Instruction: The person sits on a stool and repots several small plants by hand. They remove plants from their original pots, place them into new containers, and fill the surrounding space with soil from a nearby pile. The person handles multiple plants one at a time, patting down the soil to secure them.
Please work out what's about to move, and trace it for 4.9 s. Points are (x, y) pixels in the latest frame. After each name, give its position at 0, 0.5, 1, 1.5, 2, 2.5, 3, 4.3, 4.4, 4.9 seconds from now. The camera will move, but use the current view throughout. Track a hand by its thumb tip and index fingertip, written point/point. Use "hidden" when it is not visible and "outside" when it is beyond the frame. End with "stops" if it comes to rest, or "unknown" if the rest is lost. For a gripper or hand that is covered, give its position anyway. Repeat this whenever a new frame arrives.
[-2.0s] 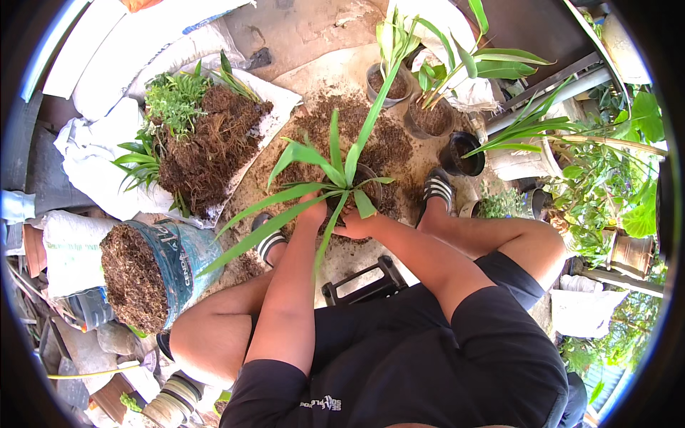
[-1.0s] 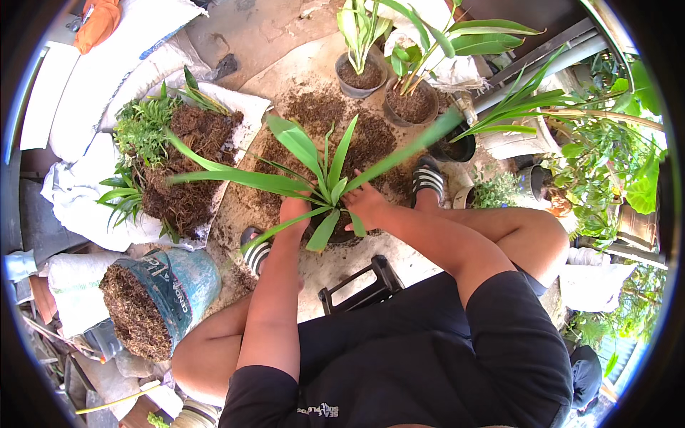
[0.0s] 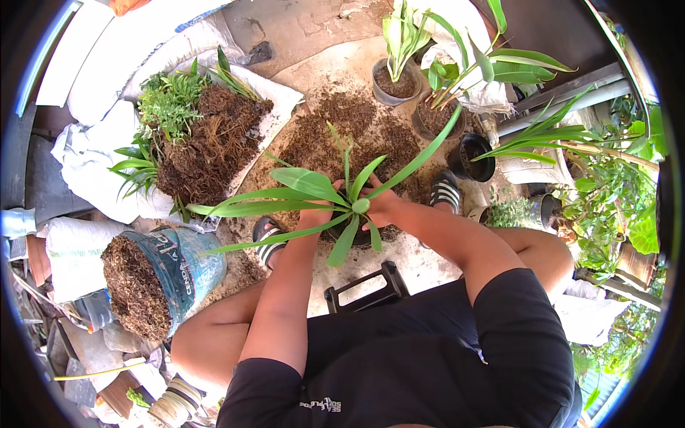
dark pot with long strap-leaved plant: (351, 212) (357, 215) (365, 213) (368, 212) (364, 209) (367, 210) (369, 214) (361, 211) (363, 213) (367, 216)
right hand: (367, 219)/(360, 201) (364, 231)/(368, 205) (359, 232)/(368, 213) (339, 249)/(346, 230) (325, 236)/(332, 218) (322, 238)/(325, 219) (348, 247)/(366, 220) (375, 214)/(359, 204) (379, 212)/(361, 204) (376, 206)/(361, 206)

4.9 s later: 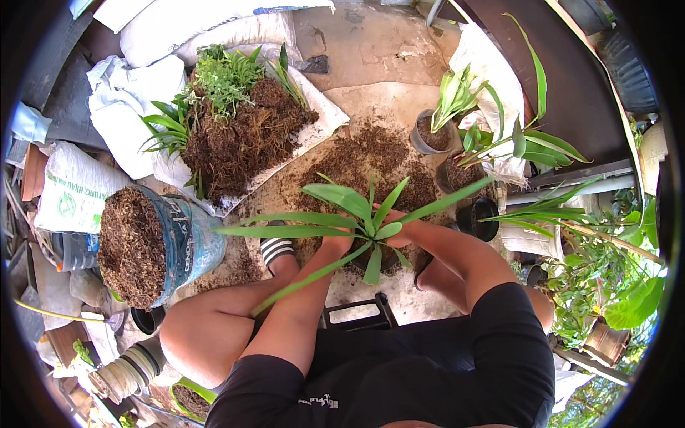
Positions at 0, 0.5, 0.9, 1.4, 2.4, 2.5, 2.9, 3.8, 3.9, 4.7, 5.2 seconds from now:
dark pot with long strap-leaved plant: (371, 244) (375, 245) (368, 237) (340, 203) (367, 211) (374, 208) (368, 204) stops
left hand: (350, 222)/(355, 214) (354, 222)/(357, 213) (349, 220)/(351, 213) (325, 191)/(328, 184) (341, 198)/(340, 190) (350, 206)/(351, 200) (345, 209)/(348, 208) (338, 208)/(339, 207) (338, 207)/(340, 206) (336, 210)/(337, 214) (336, 207)/(333, 208)
right hand: (382, 237)/(368, 233) (380, 240)/(370, 232) (384, 251)/(381, 233) (391, 222)/(399, 205) (363, 226)/(376, 206) (357, 224)/(372, 210) (350, 224)/(365, 211) (346, 221)/(358, 211) (340, 226)/(348, 219) (342, 235)/(357, 220) (371, 224)/(377, 206)

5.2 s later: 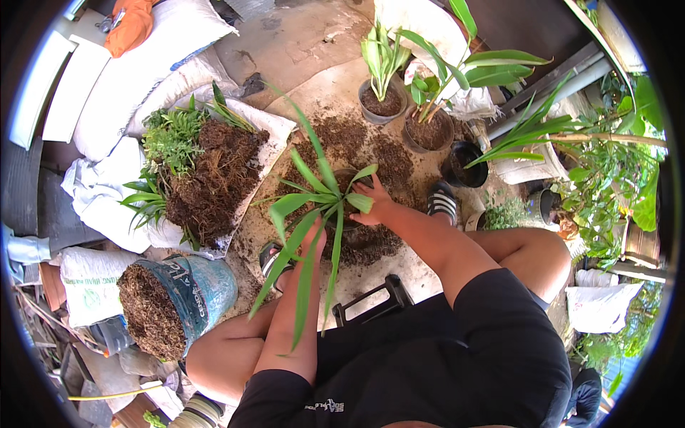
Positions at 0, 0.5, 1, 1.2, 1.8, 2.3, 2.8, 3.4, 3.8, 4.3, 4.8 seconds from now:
dark pot with long strap-leaved plant: (345, 197) (354, 203) (347, 200) (353, 201) (361, 205) (345, 200) (351, 198) (352, 198) (347, 198) (347, 198) (352, 200)
right hand: (355, 214)/(357, 194) (358, 196)/(345, 188) (356, 194)/(336, 195) (358, 195)/(343, 197) (361, 229)/(364, 206) (340, 240)/(344, 218) (339, 240)/(331, 210) (336, 241)/(332, 218) (328, 241)/(327, 216) (340, 244)/(334, 218) (366, 242)/(362, 217)

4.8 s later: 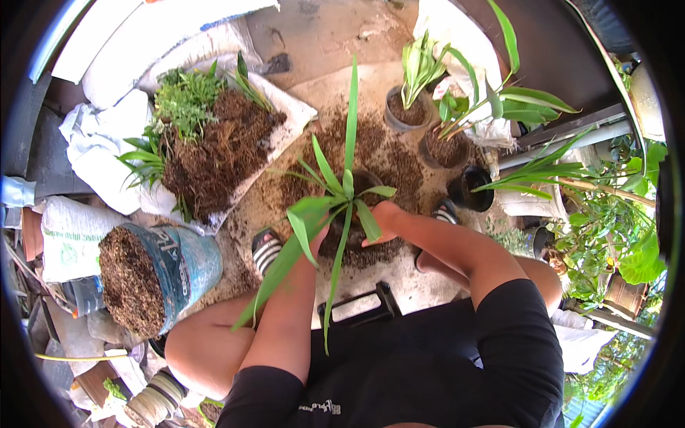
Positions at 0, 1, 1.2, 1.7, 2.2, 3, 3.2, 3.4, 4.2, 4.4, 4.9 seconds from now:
dark pot with long strap-leaved plant: (356, 200) (364, 186) (363, 145) (349, 78) (344, 87) stops
left hand: (329, 207)/(329, 207) (330, 183)/(327, 176) (325, 139)/(321, 137) (322, 74)/(321, 75) (314, 92)/(310, 100) (327, 175)/(337, 170) (351, 209)/(353, 199) (326, 198)/(353, 193) (304, 201)/(338, 194) (303, 200)/(330, 199) (272, 207)/(266, 202)
right hand: (364, 245)/(363, 218) (385, 176)/(383, 166) (387, 140)/(385, 128) (372, 80)/(372, 71) (363, 97)/(374, 90) (355, 204)/(348, 199) (352, 187)/(339, 183) (359, 228)/(360, 209) (319, 238)/(313, 208) (355, 244)/(362, 234) (342, 218)/(342, 219)

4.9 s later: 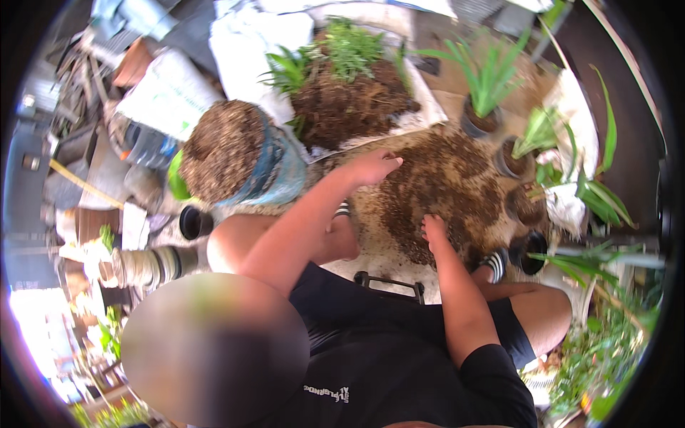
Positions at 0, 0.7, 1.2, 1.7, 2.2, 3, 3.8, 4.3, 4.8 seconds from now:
lime green ribbed pot of dark soil: hidden (253, 274) (257, 270) (253, 264) (199, 248) (346, 148) (402, 220) (454, 218) (435, 227)
left hand: (401, 162)/(392, 159) (257, 307)/(255, 313) (264, 298)/(261, 294) (251, 293)/(251, 287) (170, 270)/(170, 242) (171, 80)/(195, 110) (472, 160)/(440, 156) (499, 186)/(475, 183) (470, 176)/(449, 176)
right hand: (425, 215)/(423, 217) (343, 141)/(344, 144) (275, 232)/(293, 218) (274, 227)/(286, 225) (266, 171)/(283, 180) (440, 129)/(425, 145) (435, 208)/(427, 217) (458, 211)/(446, 197) (436, 232)/(409, 222)

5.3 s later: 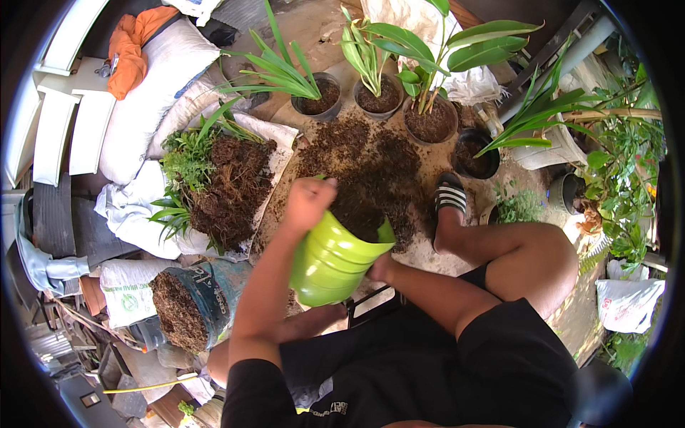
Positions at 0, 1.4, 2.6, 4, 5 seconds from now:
lime green ribbed pot of dark soil: (338, 244) (311, 283) (316, 272) stops
left hand: (334, 181)/(322, 200) (274, 200)/(269, 222) (264, 205)/(259, 229) (278, 193)/(270, 219) (265, 185)/(260, 212)
right hand: (365, 232)/(344, 240) (333, 287)/(323, 299) (337, 268)/(322, 281) (342, 264)/(325, 277) (337, 266)/(321, 275)

